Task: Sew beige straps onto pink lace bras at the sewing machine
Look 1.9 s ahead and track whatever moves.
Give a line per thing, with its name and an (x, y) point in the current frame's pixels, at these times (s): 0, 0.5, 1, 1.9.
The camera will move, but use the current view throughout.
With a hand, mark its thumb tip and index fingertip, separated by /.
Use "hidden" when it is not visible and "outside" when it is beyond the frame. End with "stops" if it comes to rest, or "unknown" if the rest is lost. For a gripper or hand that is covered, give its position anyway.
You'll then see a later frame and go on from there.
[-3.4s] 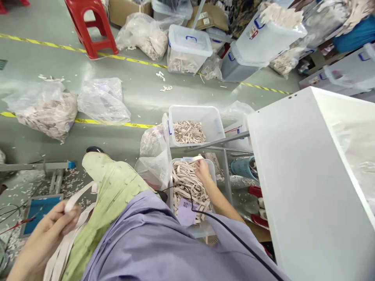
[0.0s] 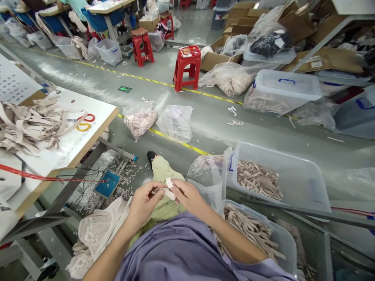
beige strap: (170, 186) (168, 197) (168, 196) (173, 187)
left hand: (164, 191)/(165, 188) (163, 196)/(167, 194) (160, 195)/(161, 196) (135, 191)/(132, 190)
right hand: (168, 186)/(172, 196) (169, 194)/(173, 203) (171, 202)/(176, 207) (215, 190)/(213, 191)

